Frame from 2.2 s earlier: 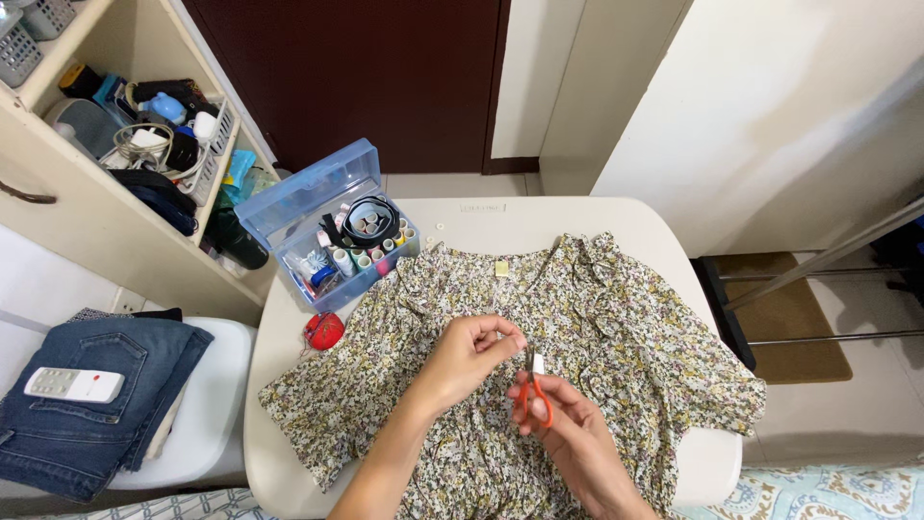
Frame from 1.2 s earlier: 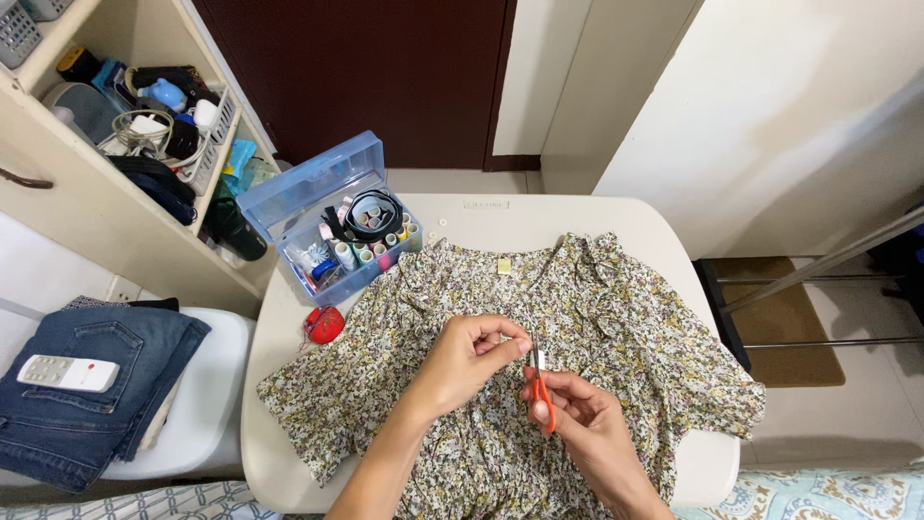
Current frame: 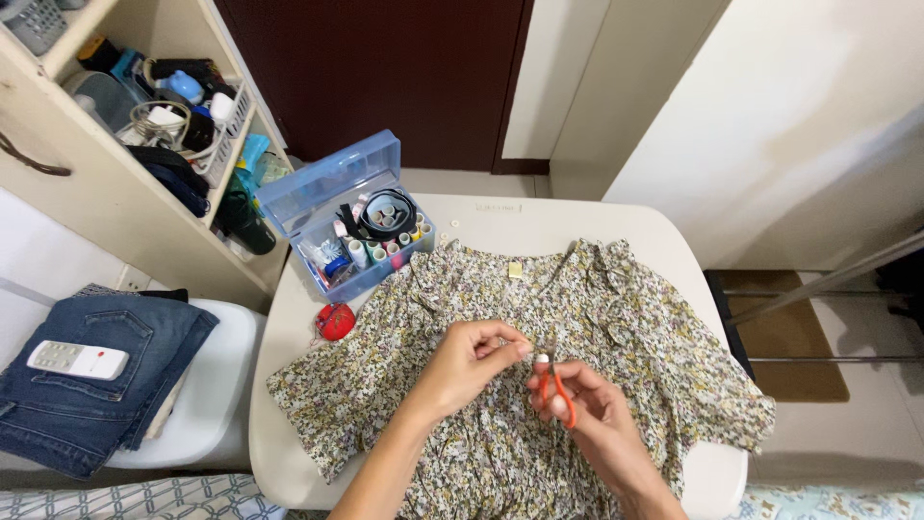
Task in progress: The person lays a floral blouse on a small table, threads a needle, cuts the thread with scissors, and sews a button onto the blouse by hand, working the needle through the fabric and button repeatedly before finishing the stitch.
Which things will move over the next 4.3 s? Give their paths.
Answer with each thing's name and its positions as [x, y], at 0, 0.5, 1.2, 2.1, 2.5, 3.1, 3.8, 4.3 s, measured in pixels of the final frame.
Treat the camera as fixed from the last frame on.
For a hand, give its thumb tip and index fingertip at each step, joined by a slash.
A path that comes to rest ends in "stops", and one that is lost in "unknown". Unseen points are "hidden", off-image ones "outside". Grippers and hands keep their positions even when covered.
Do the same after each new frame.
orange-handled scissors: [554, 387] [504, 223] [476, 219] stops
needle with white thread: [530, 348] [482, 343] [486, 357] [540, 298] [659, 232] [763, 285] [797, 317] [790, 303]
left hand: [523, 349]/[526, 351] [478, 348]/[482, 351] [483, 358]/[487, 363] [535, 300]/[541, 301] [517, 269]/[525, 272] [424, 206]/[443, 212] [367, 188]/[382, 190] [410, 198]/[420, 188]
right hand: [550, 397]/[540, 373] [503, 234]/[514, 233] [480, 229]/[485, 220] [548, 298]/[541, 294] [662, 237]/[659, 237] [753, 263]/[753, 266] [790, 280]/[791, 285] [776, 276]/[777, 276]

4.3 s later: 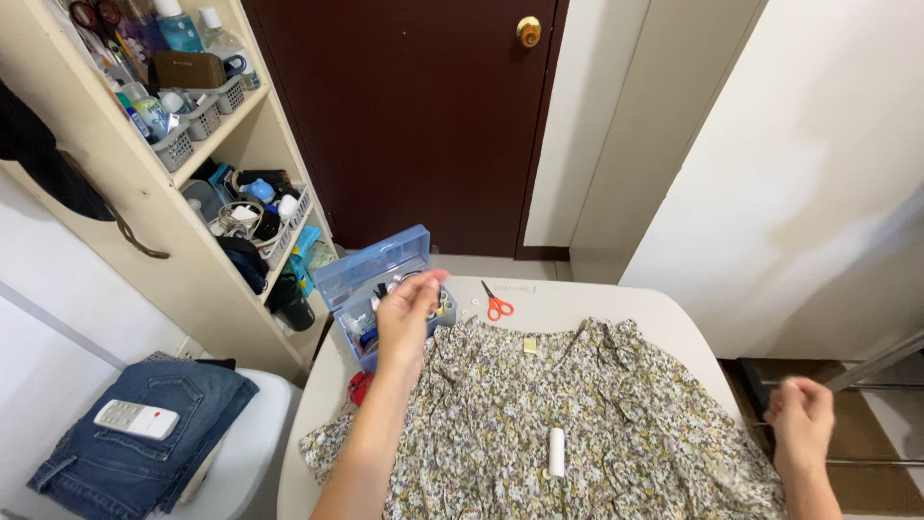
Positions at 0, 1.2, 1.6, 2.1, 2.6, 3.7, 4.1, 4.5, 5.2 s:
needle with white thread: [785, 383] [589, 375] [583, 377] [566, 370] [564, 370] [551, 350] [554, 344] [563, 337] [716, 272]
left hand: [437, 281]/[446, 273] [578, 393]/[576, 365] [572, 384]/[565, 372] [550, 368]/[542, 359] [549, 369]/[542, 359] [532, 348]/[540, 353] [544, 345]/[552, 351] [547, 345]/[554, 352] [488, 344]/[481, 345]
right hand: [781, 361]/[783, 361] [599, 381]/[611, 333] [597, 386]/[608, 337] [583, 385]/[606, 333] [578, 383]/[607, 332] [582, 353]/[574, 338] [563, 346]/[558, 341] [570, 330]/[564, 334] [715, 266]/[712, 277]

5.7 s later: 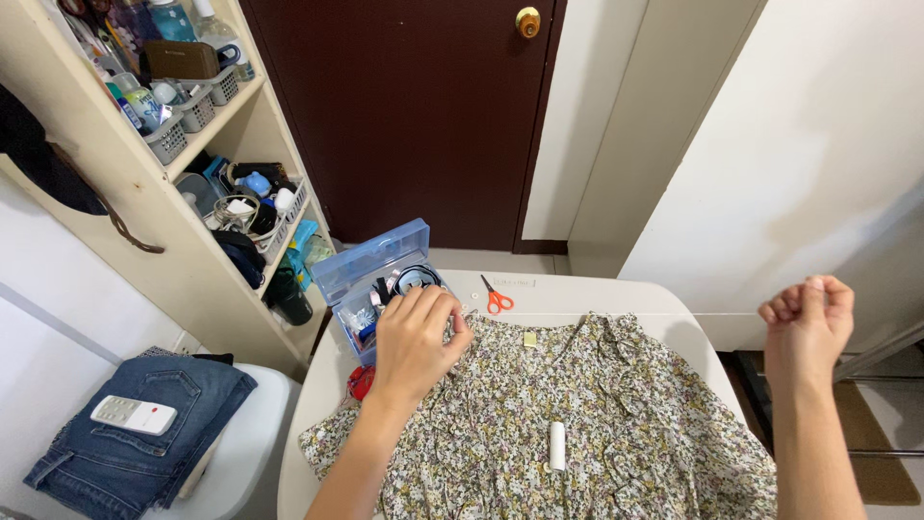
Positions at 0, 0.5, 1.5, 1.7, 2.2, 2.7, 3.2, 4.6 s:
white thread spool: [557, 445] [557, 445] [557, 445] [557, 445] [564, 431] [532, 359] [533, 395] [488, 362]
needle with white thread: [813, 282] [847, 311] [781, 316] [640, 342] [586, 381] [535, 388] [549, 379] [500, 375]
left hand: [457, 315]/[450, 317] [439, 309]/[436, 305] [476, 334]/[467, 330] [521, 383]/[519, 377] [563, 454]/[554, 431] [514, 363]/[523, 361] [509, 389]/[516, 383] [473, 369]/[482, 351]
right hand: [810, 274]/[809, 283] [853, 293]/[853, 298] [770, 312]/[770, 316] [637, 342]/[634, 344] [591, 385]/[579, 380] [542, 393]/[533, 395] [549, 386]/[545, 396] [502, 374]/[498, 346]

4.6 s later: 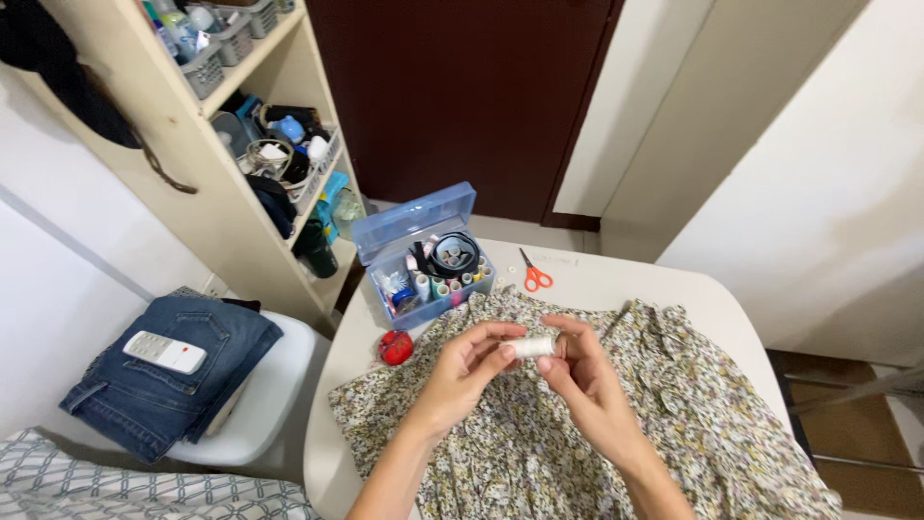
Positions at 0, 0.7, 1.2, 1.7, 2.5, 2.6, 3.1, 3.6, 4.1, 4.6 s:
white thread spool: [530, 347] [434, 275] [429, 290] [424, 290] stops
needle with white thread: [541, 361] [471, 269] [582, 320] [672, 349] [639, 370] [635, 370] [633, 371] [753, 356] [625, 337] [587, 352]
left hand: [513, 351]/[523, 334] [442, 286]/[430, 260] [435, 295]/[428, 280] [453, 308]/[448, 291] [507, 261]/[511, 259] [507, 260]/[510, 259] [504, 274]/[505, 259] [544, 286]/[544, 281] [555, 347]/[561, 343] [570, 364]/[562, 360]
right hand: [544, 360]/[541, 331] [473, 279]/[475, 274] [590, 323]/[583, 325] [685, 361]/[677, 354] [649, 379]/[639, 373] [647, 380]/[637, 374] [644, 382]/[635, 375] [763, 363]/[750, 361] [642, 344]/[631, 338] [597, 356]/[587, 359]

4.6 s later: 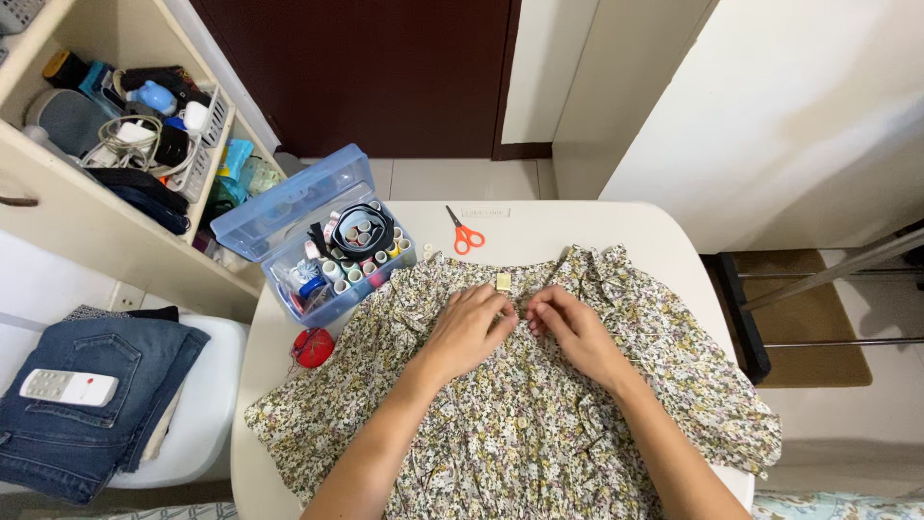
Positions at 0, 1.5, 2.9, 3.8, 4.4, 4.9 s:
needle with white thread: [528, 305] [520, 312] [517, 318] stops
right hand: [538, 309]/[529, 312] [532, 317]/[521, 318] [529, 322]/[519, 325] stops

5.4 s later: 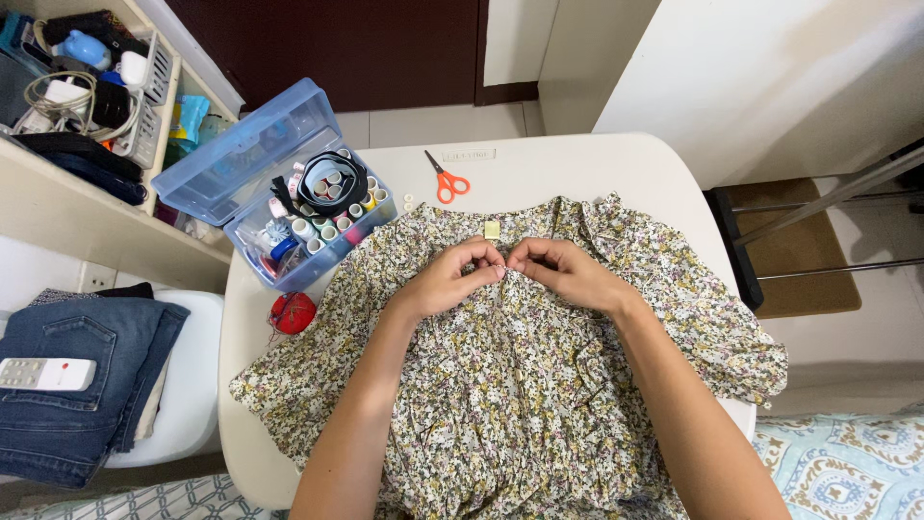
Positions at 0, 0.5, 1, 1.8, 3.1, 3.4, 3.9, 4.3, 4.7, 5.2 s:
needle with white thread: [508, 266] [510, 266] [508, 260] [515, 260] [517, 277] stops
small white button: [506, 269] [507, 270] [507, 267] hidden [509, 270] [511, 271] [513, 274] [520, 275] stops
left hand: [503, 276]/[500, 276] [505, 279]/[498, 277] [505, 278]/[499, 274] [494, 253]/[501, 253] [496, 271]/[503, 257] [500, 274]/[505, 260] [499, 275]/[502, 265] [506, 284]/[512, 273] [521, 291]/[521, 272] [518, 288]/[520, 271]
right hand: [518, 270]/[511, 272] [521, 271]/[506, 262] [529, 263]/[509, 251] [521, 263]/[519, 259] [524, 282]/[519, 273] [524, 284]/[519, 275] [525, 285]/[521, 278] [527, 286]/[523, 279] [527, 289]/[523, 280] [532, 291]/[533, 270]

